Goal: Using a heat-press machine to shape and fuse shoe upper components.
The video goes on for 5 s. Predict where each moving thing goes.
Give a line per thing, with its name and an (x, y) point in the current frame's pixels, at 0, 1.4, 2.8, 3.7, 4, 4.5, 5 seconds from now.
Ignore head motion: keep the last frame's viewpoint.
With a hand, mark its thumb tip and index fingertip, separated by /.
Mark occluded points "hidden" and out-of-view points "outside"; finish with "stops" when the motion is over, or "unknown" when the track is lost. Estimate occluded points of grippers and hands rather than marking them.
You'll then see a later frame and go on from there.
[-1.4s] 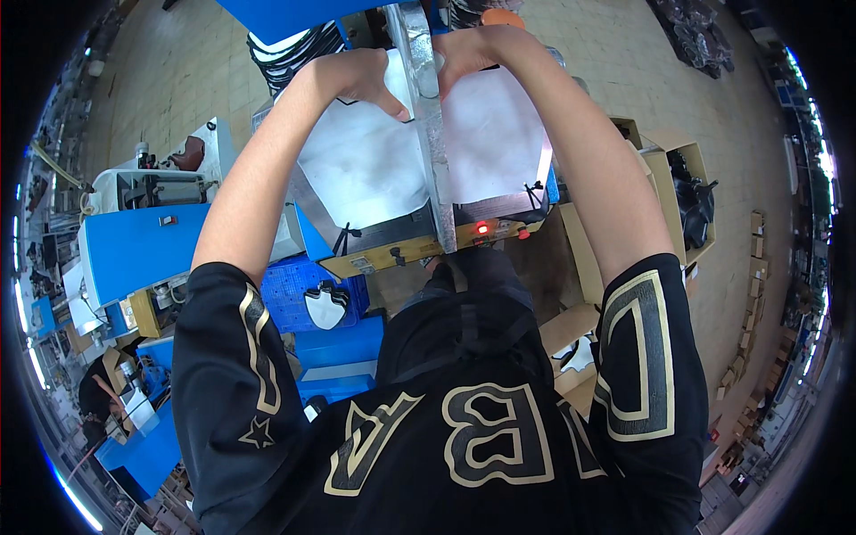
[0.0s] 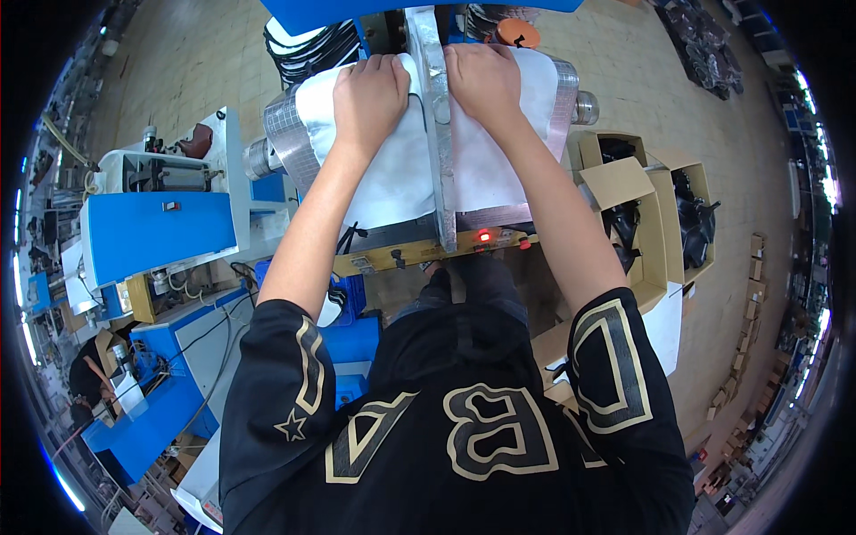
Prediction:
black shoe upper with white lining: (625, 254) (625, 254) (639, 232) (631, 213) (631, 210) (685, 232) (685, 232)
left hand: (399, 63)/(390, 70) (409, 299)/(408, 298) (629, 205)/(622, 200) (599, 209)/(605, 199) (603, 221)/(602, 196) (651, 234)/(644, 228) (676, 223)/(676, 216)
right hand: (450, 53)/(452, 58) (616, 283)/(611, 287) (615, 248)/(623, 247) (601, 227)/(622, 218) (601, 220)/(623, 209) (679, 247)/(686, 254) (691, 243)/(686, 248)

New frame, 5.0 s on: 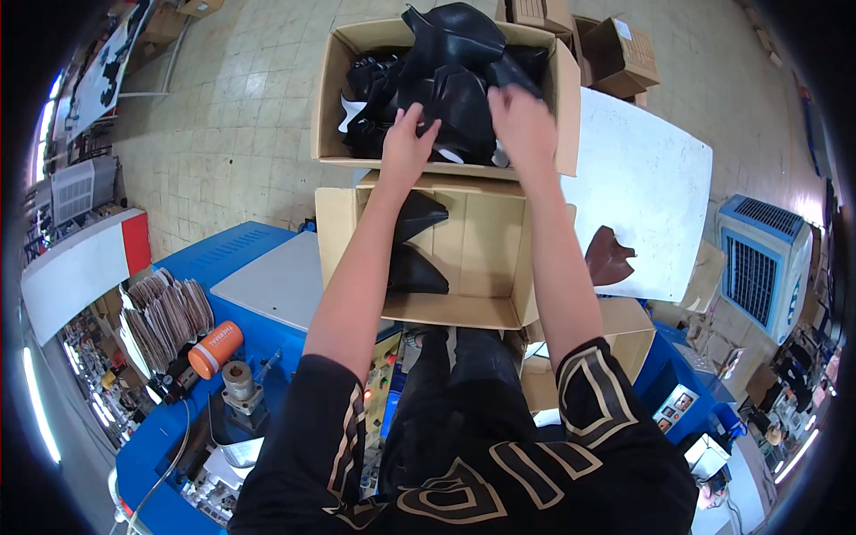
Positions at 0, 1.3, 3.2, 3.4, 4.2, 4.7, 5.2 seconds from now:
stack of black shoe uppers: (452, 104) (397, 108) (431, 108) (422, 116) (368, 107) (443, 114) (247, 111)
left hand: (436, 123)/(423, 116) (380, 108)/(361, 108) (399, 121)/(397, 103) (392, 118)/(388, 104) (361, 118)/(341, 108) (439, 122)/(409, 119) (256, 124)/(221, 124)
right hand: (489, 95)/(502, 99) (441, 91)/(449, 85) (463, 106)/(467, 91) (456, 103)/(465, 90) (549, 73)/(544, 61) (438, 130)/(444, 147) (380, 93)/(365, 81)

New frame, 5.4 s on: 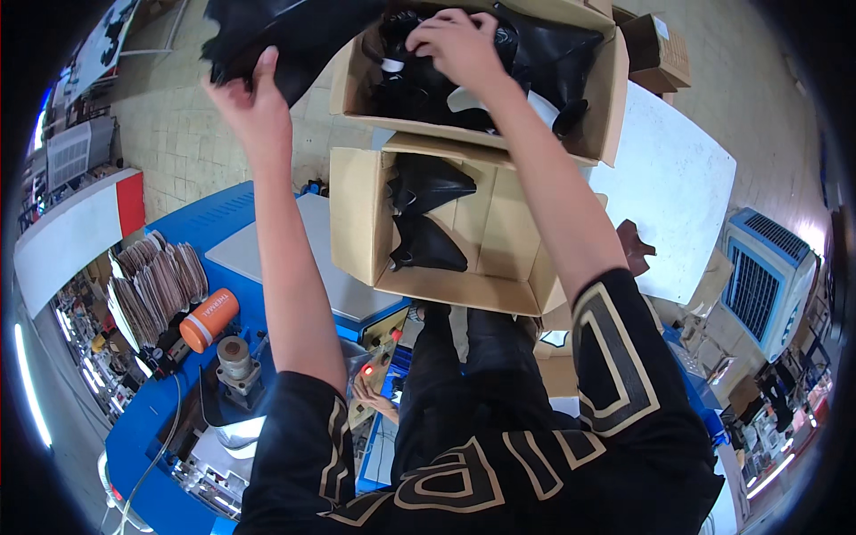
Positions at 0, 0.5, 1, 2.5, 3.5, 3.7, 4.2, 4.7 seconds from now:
black shoe upper with white lining: hidden hidden hidden (219, 380) (486, 224) (478, 221) stops
black shoe upper with white lining: hidden hidden hidden hidden (583, 369) (583, 369) (581, 357) (378, 474)
stack of black shoe uppers: (284, 37) (460, 52) (420, 41) stops
left hand: (274, 49)/(231, 49) (427, 42)/(403, 27) (376, 152)/(382, 140) (391, 389)/(399, 387) (411, 387)/(414, 381) (402, 384)/(406, 380) (436, 386)/(436, 381) (386, 402)/(380, 385)
right hand: (428, 54)/(416, 44) (462, 3)/outside (494, 46)/(508, 22) (221, 435)/(227, 423) (515, 296)/(508, 285) (567, 325)/(562, 327) (586, 338)/(588, 331) (419, 428)/(438, 429)

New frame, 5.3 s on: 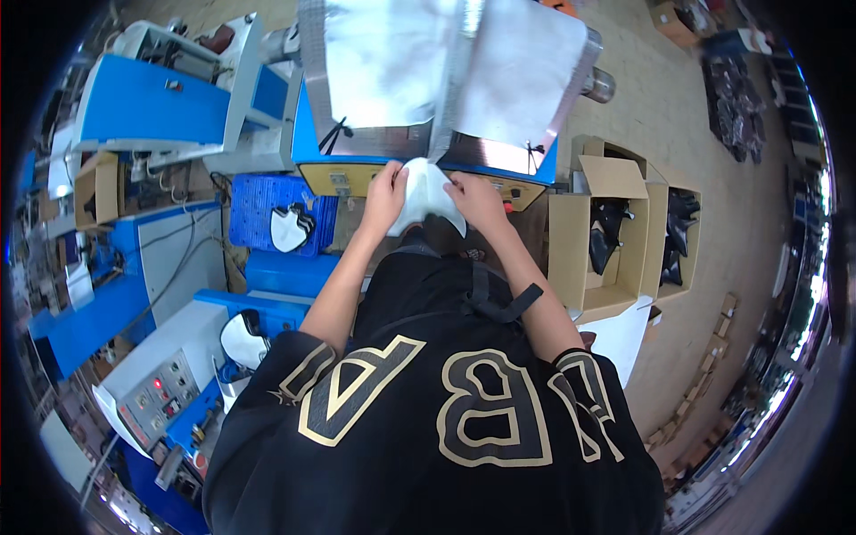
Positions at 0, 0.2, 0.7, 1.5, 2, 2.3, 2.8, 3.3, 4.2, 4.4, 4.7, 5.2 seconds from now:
black shoe upper with white lining: (425, 195) (417, 171) (455, 30) (452, 12) (453, 2) outside outside outside outside (437, 3) outside outside
left hand: (405, 169)/(403, 173) (405, 142)/(402, 141) outside (438, 45)/outside (428, 45)/(439, 1) (429, 42)/(434, 5) (428, 44)/(424, 13) (429, 45)/(426, 15) (451, 22)/(463, 3) outside outside/(432, 2) outside
right hand: (446, 186)/(453, 185) (442, 167)/(448, 169) (501, 32)/(498, 12) (466, 64)/outside (474, 51)/outside (476, 52)/(474, 5) (475, 51)/outside (477, 45)/(474, 4) (483, 31)/(473, 2) (451, 5)/(450, 8) outside/(481, 12) outside

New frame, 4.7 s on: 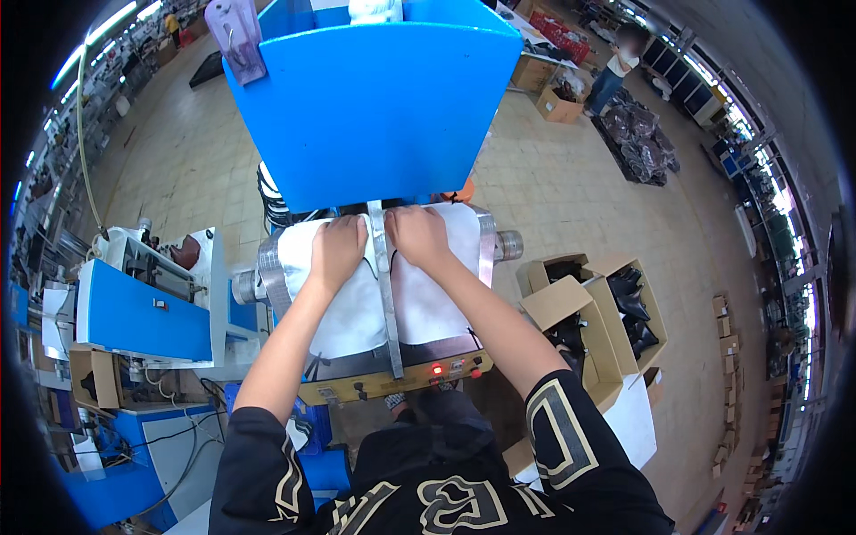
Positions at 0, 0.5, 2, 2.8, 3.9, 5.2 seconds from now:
black shoe upper with white lining: hidden hidden (586, 366) (563, 360) (572, 334) (574, 333)
left hand: (364, 224)/(358, 231) (358, 230)/(355, 219) (412, 389)/(407, 394) (560, 320)/(544, 331) (564, 327)/(558, 319) (583, 319)/(583, 311)
right hand: (390, 219)/(397, 229) (395, 215)/(398, 215) (530, 433)/(528, 430) (558, 372)/(557, 380) (560, 347)/(562, 350) (556, 342)/(553, 348)

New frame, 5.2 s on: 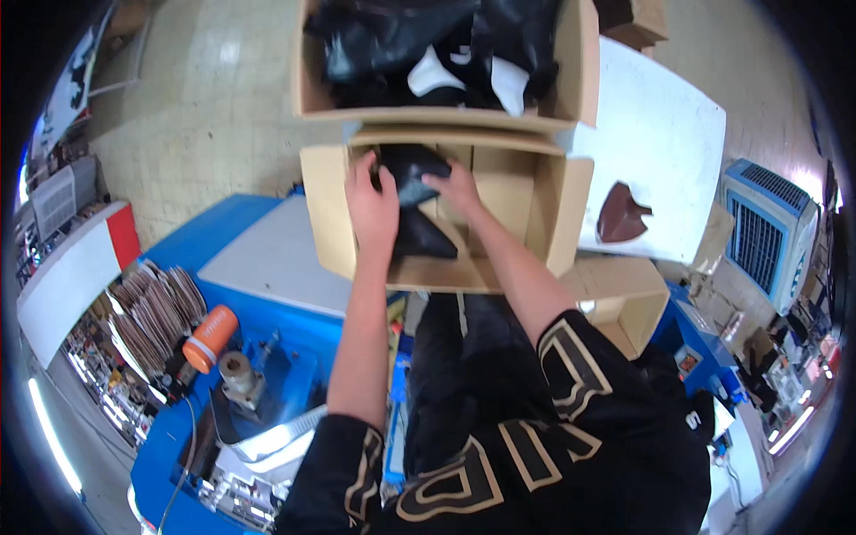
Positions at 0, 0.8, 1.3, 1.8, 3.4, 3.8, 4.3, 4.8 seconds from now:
stack of black shoe uppers: (374, 37) (383, 36) (377, 29) (387, 28) (360, 47) (366, 39) (359, 38) (355, 48)
black shoe upper with white lining: (435, 76) (435, 76) (435, 76) (435, 76) (435, 76) (433, 72) (464, 58) (391, 55)
black shoe upper with white lining: (510, 84) (510, 84) (500, 88) (421, 17) hidden hidden hidden hidden
left hand: (385, 170)/(373, 155) (362, 19)/(317, 32) (349, 22)/(327, 21) (357, 44)/(335, 34) (354, 42)/(334, 45) (357, 43)/(331, 53) (343, 46)/(324, 48) (362, 40)/(343, 46)
right hand: (421, 182)/(435, 168) (524, 74)/(529, 55) (535, 94)/(527, 89) outside (401, 25)/outside (435, 90)/(446, 56) (477, 20)/(465, 21) (348, 11)/(337, 7)

